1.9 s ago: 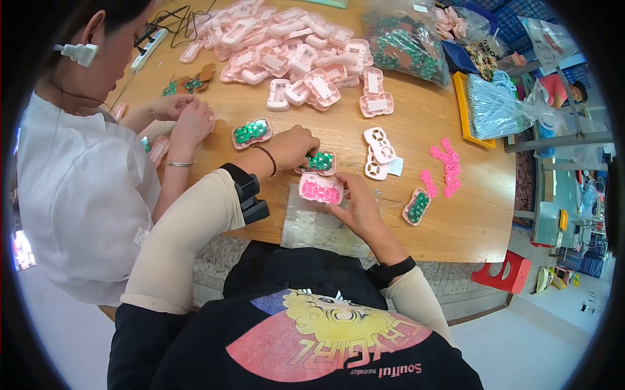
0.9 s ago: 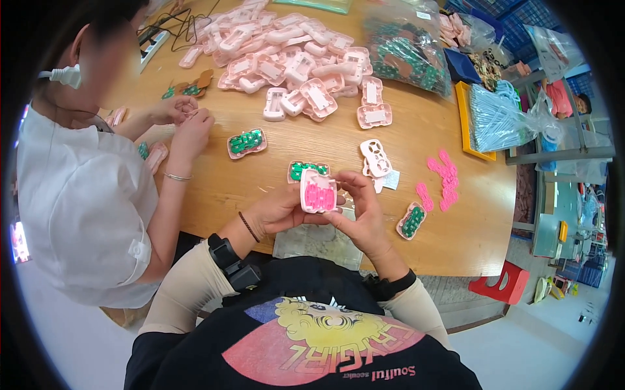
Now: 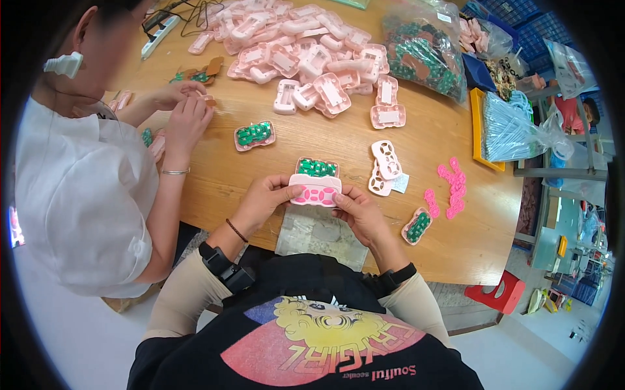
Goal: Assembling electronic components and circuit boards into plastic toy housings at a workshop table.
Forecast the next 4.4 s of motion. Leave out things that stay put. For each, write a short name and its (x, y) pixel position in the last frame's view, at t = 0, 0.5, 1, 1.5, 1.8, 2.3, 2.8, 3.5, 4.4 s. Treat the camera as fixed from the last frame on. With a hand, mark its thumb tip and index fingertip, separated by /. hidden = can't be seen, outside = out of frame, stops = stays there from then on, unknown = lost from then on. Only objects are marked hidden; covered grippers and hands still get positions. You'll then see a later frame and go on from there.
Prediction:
pale pink toy front cover with bright pink buttons: (315, 191) (316, 196) (315, 188) (317, 205) (318, 209) (315, 206) (306, 181) (314, 181) (314, 183)
left hand: (301, 190)/(303, 186) (299, 203)/(298, 188) (296, 183)/(297, 169) (306, 219)/(316, 195) (312, 211)/(321, 189) (312, 194)/(319, 181) (295, 174)/(295, 169) (294, 180)/(297, 177) (293, 183)/(290, 180)
right hand: (338, 194)/(331, 190) (338, 202)/(334, 194) (335, 192)/(330, 189) (334, 195)/(331, 187) (329, 193)/(323, 188) (314, 184)/(309, 175) (328, 187)/(327, 184) (337, 181)/(338, 174) (334, 187)/(340, 181)

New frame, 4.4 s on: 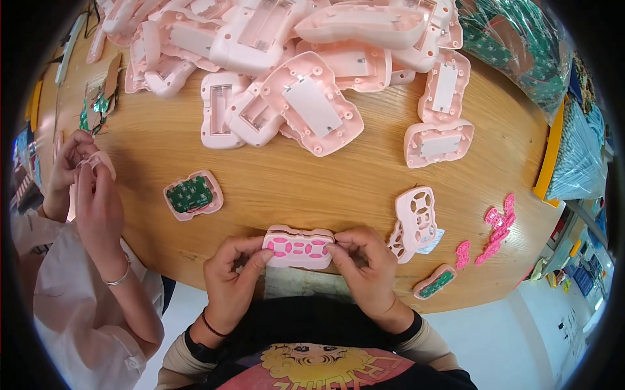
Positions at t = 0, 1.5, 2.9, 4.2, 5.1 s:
pale pink toy front cover with bright pink buttons: (299, 249) (299, 249) (245, 301) (230, 241) (250, 240)
pink toy back housing with fitted green circuit board: (300, 233) (300, 234) (259, 302) (249, 242) (245, 225)
left hand: (267, 253)/(264, 244) (267, 246)/(264, 228) (218, 299)/(230, 281) (195, 242)/(216, 227) (232, 244)/(233, 234)
right hand: (330, 250)/(339, 240) (333, 251)/(340, 242) (244, 308)/(242, 278) (229, 268)/(233, 230) (275, 242)/(263, 238)

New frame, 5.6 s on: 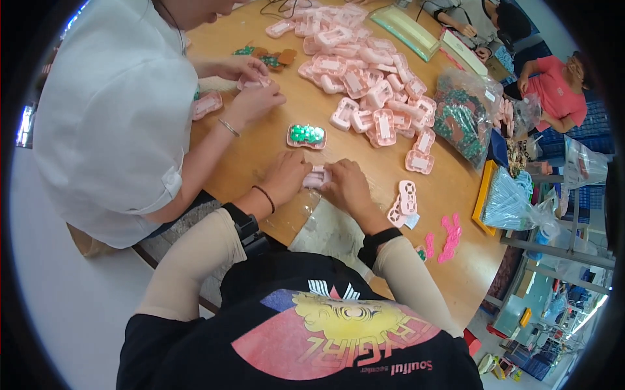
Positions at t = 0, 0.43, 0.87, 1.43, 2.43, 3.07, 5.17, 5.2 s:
pink toy back housing with fitted green circuit board: (314, 177) (313, 179) (313, 179) (314, 179) (455, 198) (450, 193) (441, 177) (441, 177)
pink toy back housing: (254, 84) (254, 84) (254, 84) (254, 84) (254, 84) (254, 84) (277, 152) (275, 153)
green circuit board with wires: hidden hidden hidden (260, 102) (260, 102) (260, 102) (249, 164) (247, 165)
left hand: (301, 183)/(305, 171) (306, 187)/(311, 159) (299, 188)/(300, 165) (304, 177)/(306, 168) (265, 177)/(264, 163) (273, 149)/(273, 141) (285, 157)/(287, 147) (286, 159)/(287, 149)
right hand: (326, 188)/(329, 168) (340, 180)/(344, 164) (337, 175)/(335, 171) (327, 173)/(324, 169) (460, 206)/(457, 203) (458, 193)/(459, 196) (304, 146)/(301, 140) (300, 146)/(298, 140)

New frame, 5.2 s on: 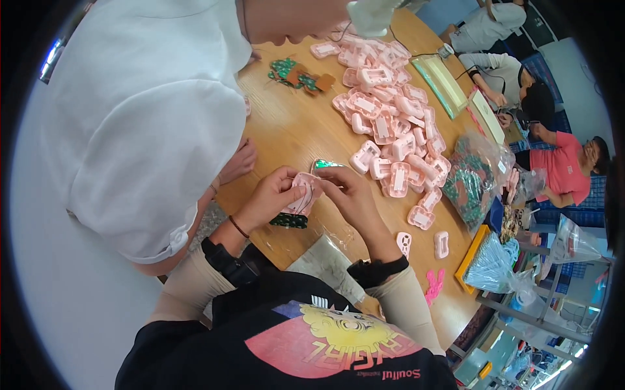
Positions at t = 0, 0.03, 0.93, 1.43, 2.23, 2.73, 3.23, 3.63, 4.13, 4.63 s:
pink toy back housing: (303, 193) (301, 193) (303, 198) (301, 202) (299, 202) (297, 200) (296, 198) (298, 182) (290, 185) (289, 176)
green circuit board with wires: (289, 220) (288, 221) (289, 223) (290, 227) (289, 227) (289, 227) (304, 216) (315, 207) (328, 197) (312, 195)
left hand: (301, 188)/(304, 177) (301, 189)/(304, 178) (305, 196)/(308, 186) (305, 199)/(308, 191) (302, 198)/(306, 190) (303, 195)/(307, 188) (303, 192)/(307, 187) (298, 175)/(298, 165) (296, 178)/(296, 168) (294, 165)/(296, 162)
right hand: (322, 183)/(320, 175) (319, 182)/(318, 175) (311, 188)/(316, 187) (309, 190)/(315, 188) (310, 194)/(313, 191) (309, 192)/(313, 189) (309, 189)/(313, 181) (296, 203)/(314, 174) (316, 175)/(321, 172) (304, 167)/(316, 169)

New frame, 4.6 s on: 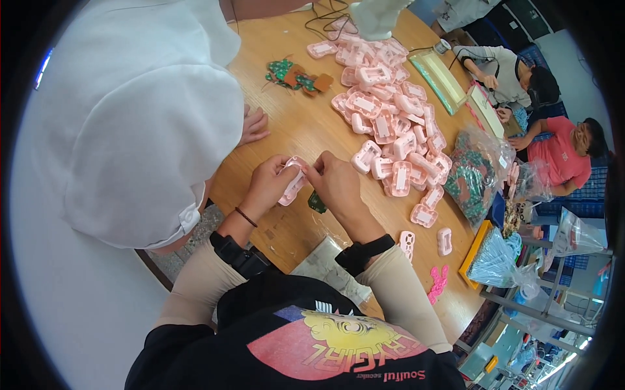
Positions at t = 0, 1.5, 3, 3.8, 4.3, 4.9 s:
pink toy back housing: (292, 180) (294, 175) (290, 167) (293, 167) (290, 169) (300, 163)
green circuit board with wires: (317, 202) (313, 195) (295, 183) (309, 162) (301, 164) (302, 168)
left hand: (296, 168)/(298, 164) (300, 156)/(295, 158) (293, 155)/(287, 150) (296, 159)/(292, 145) (291, 155)/(285, 146) (292, 144)/(295, 146)
right hand: (307, 170)/(318, 171) (309, 160)/(316, 162) (306, 181)/(305, 176) (310, 179)/(313, 167) (302, 183)/(310, 168) (302, 185)/(314, 168)

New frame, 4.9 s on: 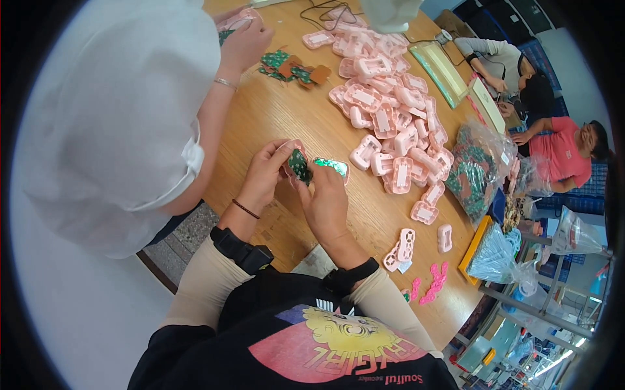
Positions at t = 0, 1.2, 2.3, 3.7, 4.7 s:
pink toy back housing: (296, 161) (293, 172) (320, 170) (323, 188) (329, 191)
green circuit board with wires: (299, 166) (291, 171) (320, 164) (324, 184) (330, 190)
left hand: (288, 141)/(291, 142) (293, 158)/(296, 147) (307, 161)/(314, 157) (316, 191)/(323, 166) (317, 186)/(325, 169)
right hand: (299, 184)/(311, 167) (302, 179)/(307, 160) (333, 164)/(334, 150) (331, 192)/(337, 179) (341, 196)/(340, 175)

